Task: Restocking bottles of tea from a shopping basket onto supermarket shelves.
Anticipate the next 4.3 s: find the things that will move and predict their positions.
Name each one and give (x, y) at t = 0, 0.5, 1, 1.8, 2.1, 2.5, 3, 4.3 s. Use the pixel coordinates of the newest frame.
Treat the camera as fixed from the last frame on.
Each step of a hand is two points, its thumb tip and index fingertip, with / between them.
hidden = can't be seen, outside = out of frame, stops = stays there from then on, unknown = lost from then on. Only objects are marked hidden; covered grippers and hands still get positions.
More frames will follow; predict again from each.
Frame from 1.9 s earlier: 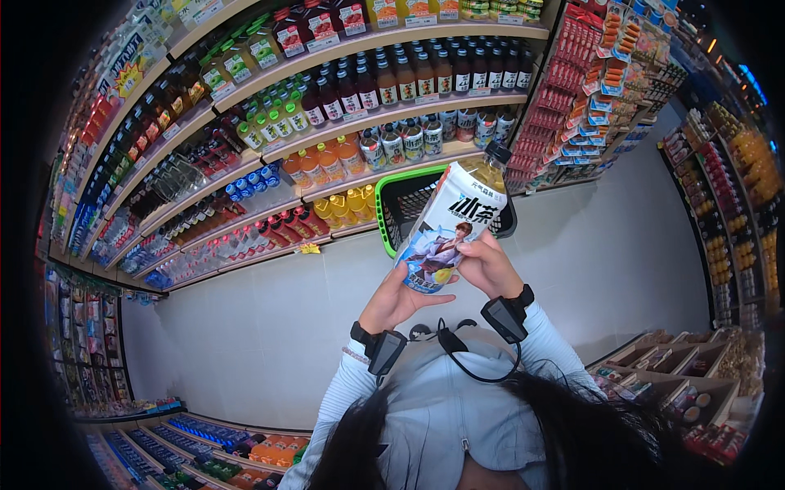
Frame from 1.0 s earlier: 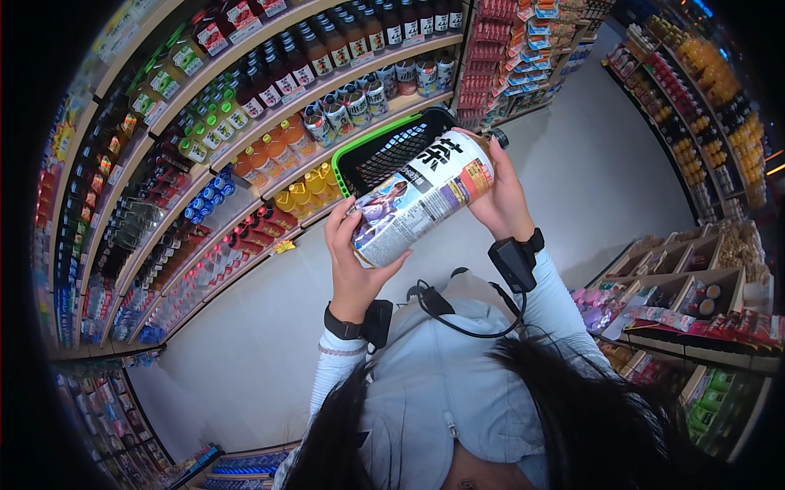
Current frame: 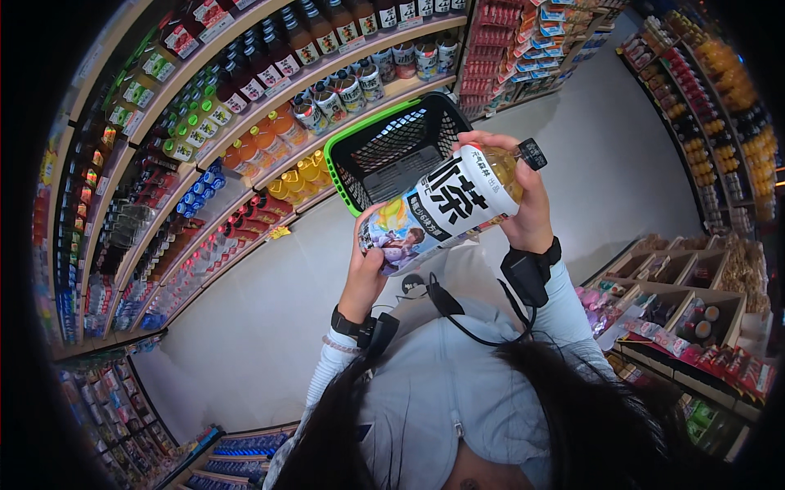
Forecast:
iced tea bottle with white label and black cap: (446, 206) (527, 96) (508, 98) (417, 72) (404, 69) (391, 54) (388, 64) (385, 64)
left hand: (376, 246)/(387, 204) (490, 163)/(458, 114) (494, 159)/(472, 118) (432, 124)/(416, 103) (415, 112)/(400, 91) (412, 79)/(392, 68) (405, 80)/(388, 76) (412, 92)/(391, 90)
right hand: (521, 162)/(479, 135) (544, 97)/(520, 100) (523, 104)/(504, 114) (429, 86)/(429, 78) (420, 79)/(423, 75) (404, 69)/(406, 59) (394, 72)/(395, 71) (409, 53)/(408, 51)

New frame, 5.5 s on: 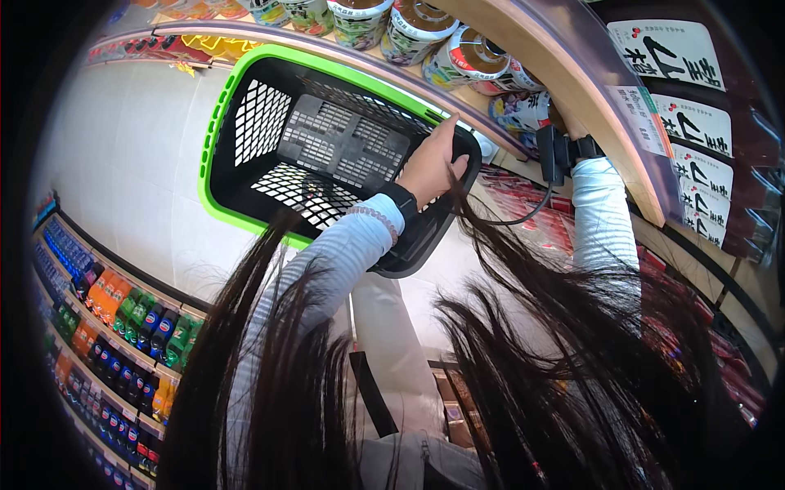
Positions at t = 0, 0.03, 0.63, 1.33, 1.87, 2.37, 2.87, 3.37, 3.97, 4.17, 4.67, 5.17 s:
black shopping basket with green handle: (337, 157) (337, 157) (337, 157) (337, 159) (342, 152) (343, 145) (255, 142) (224, 145) stops
left hand: (465, 155)/(454, 112) (466, 156)/(455, 113) (460, 162)/(451, 122) (333, 220)/(318, 197) (304, 234)/(312, 210) (306, 224)/(306, 210) (260, 261)/(247, 235) (281, 347)/(273, 340) (236, 308)/(232, 302) (219, 289)/(215, 284) (235, 309)/(236, 311) (244, 316)/(246, 316)
right hand: (552, 81)/(564, 74) (552, 82)/(564, 74) (561, 95)/(574, 84) (436, 221)/(446, 213) (425, 237)/(438, 231) (430, 234)/(433, 227) (315, 226)/(336, 214) (412, 215)/(423, 212) (364, 174)/(364, 158) (346, 145)/(352, 136) (329, 123)/(335, 121) (304, 125)/(309, 127)

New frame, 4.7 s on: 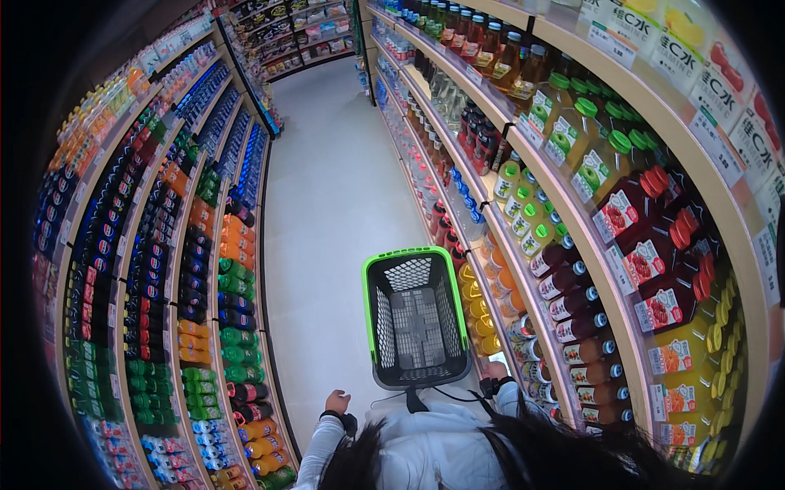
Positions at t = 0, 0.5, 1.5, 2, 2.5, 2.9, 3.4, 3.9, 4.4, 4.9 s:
black shopping basket with green handle: (415, 318) (413, 322) (384, 288) (379, 267) (368, 268) (376, 267) (350, 251) (297, 237) (286, 228) (282, 192)
left hand: (343, 406)/(335, 404) (336, 411)/(331, 409) (313, 400)/(312, 401) (315, 363)/(311, 363) (342, 314)/(331, 310) (334, 320)/(327, 319) (306, 291)/(302, 290) (286, 279)/(280, 288) (274, 270)/(270, 278) (274, 224)/(275, 230)
right hand: (468, 369)/(471, 370) (459, 362)/(459, 364) (418, 328)/(422, 332) (432, 307)/(434, 311) (428, 300)/(433, 299) (424, 304)/(428, 303) (400, 275)/(405, 278) (328, 255)/(340, 251) (304, 268)/(313, 265) (301, 218)/(309, 215)

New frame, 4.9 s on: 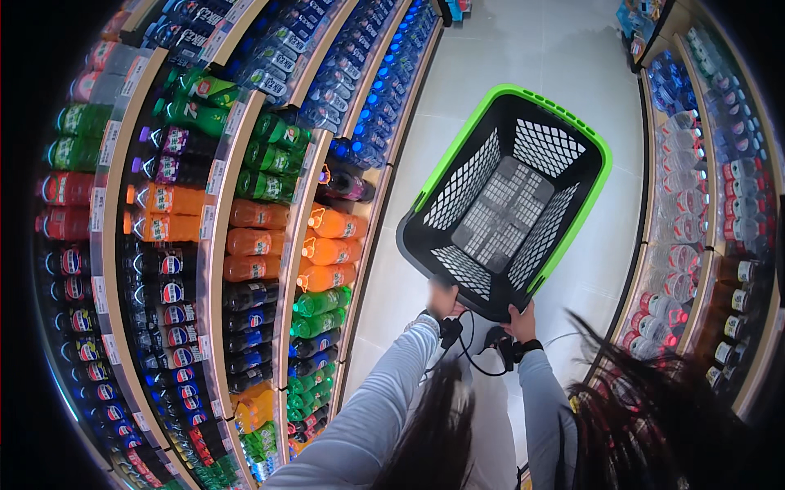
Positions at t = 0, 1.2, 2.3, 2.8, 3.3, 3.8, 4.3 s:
black shopping basket with green handle: (505, 202) (584, 98) (626, 92) (653, 57) stops
left hand: (457, 280)/(453, 283) (557, 131)/(534, 123) (590, 106)/(584, 108) (459, 55)/(460, 53) (563, 36)/(561, 38) (544, 53)/(542, 58) (543, 48)/(540, 51)
right hand: (511, 303)/(525, 292) (615, 183)/(614, 190) (648, 159)/(654, 164) unknown

